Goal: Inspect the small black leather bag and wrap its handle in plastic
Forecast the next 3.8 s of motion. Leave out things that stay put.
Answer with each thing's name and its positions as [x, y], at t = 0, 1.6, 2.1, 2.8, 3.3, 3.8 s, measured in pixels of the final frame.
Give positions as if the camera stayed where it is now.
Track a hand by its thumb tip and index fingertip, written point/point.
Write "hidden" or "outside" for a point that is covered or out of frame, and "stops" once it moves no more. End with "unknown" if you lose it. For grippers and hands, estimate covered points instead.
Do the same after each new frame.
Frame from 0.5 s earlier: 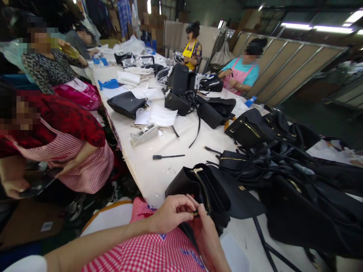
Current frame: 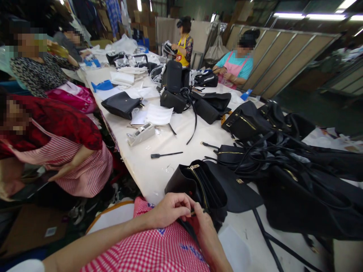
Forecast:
small black leather bag with gold clasp: [199, 198] [202, 196] [206, 187] [222, 210] [216, 202] [215, 202]
left hand: [190, 213]/[188, 214] [186, 177]/[197, 161] [224, 160]/[223, 158] [216, 183]/[219, 194] [220, 225]/[207, 199] [214, 212]/[209, 196]
right hand: [195, 201]/[181, 200] [189, 211]/[181, 204] unknown

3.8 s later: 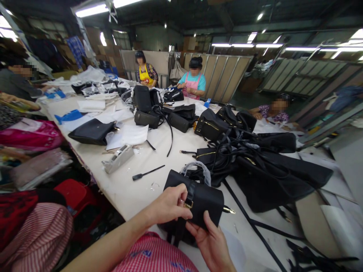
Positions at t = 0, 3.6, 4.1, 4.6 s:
left hand: [190, 217]/[184, 203] outside outside/[53, 268] [143, 205]/[150, 192]

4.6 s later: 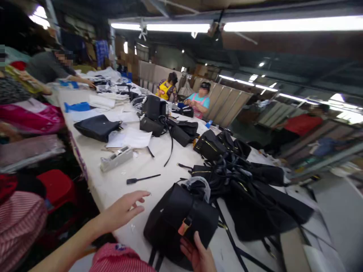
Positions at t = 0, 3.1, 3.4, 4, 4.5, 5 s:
small black leather bag with gold clasp: [181, 223] [185, 231] [179, 229] [183, 222] [184, 230] [187, 227]
left hand: [141, 208]/[149, 196] [198, 223]/[196, 228] [197, 189]/[199, 194] [209, 236]/[219, 241] [198, 231]/[199, 229] [196, 234]/[193, 233]

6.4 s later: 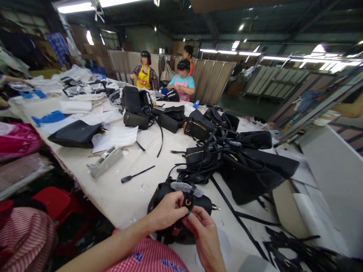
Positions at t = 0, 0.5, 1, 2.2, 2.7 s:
left hand: [186, 211]/[182, 208] [181, 213]/[182, 207] [190, 206]/[188, 209] [184, 210]/[194, 199] [195, 208]/[195, 206]
right hand: [188, 212]/[188, 209] [189, 208]/[191, 209] [186, 207]/[185, 208] [178, 228]/[181, 232] [185, 220]/[183, 231]

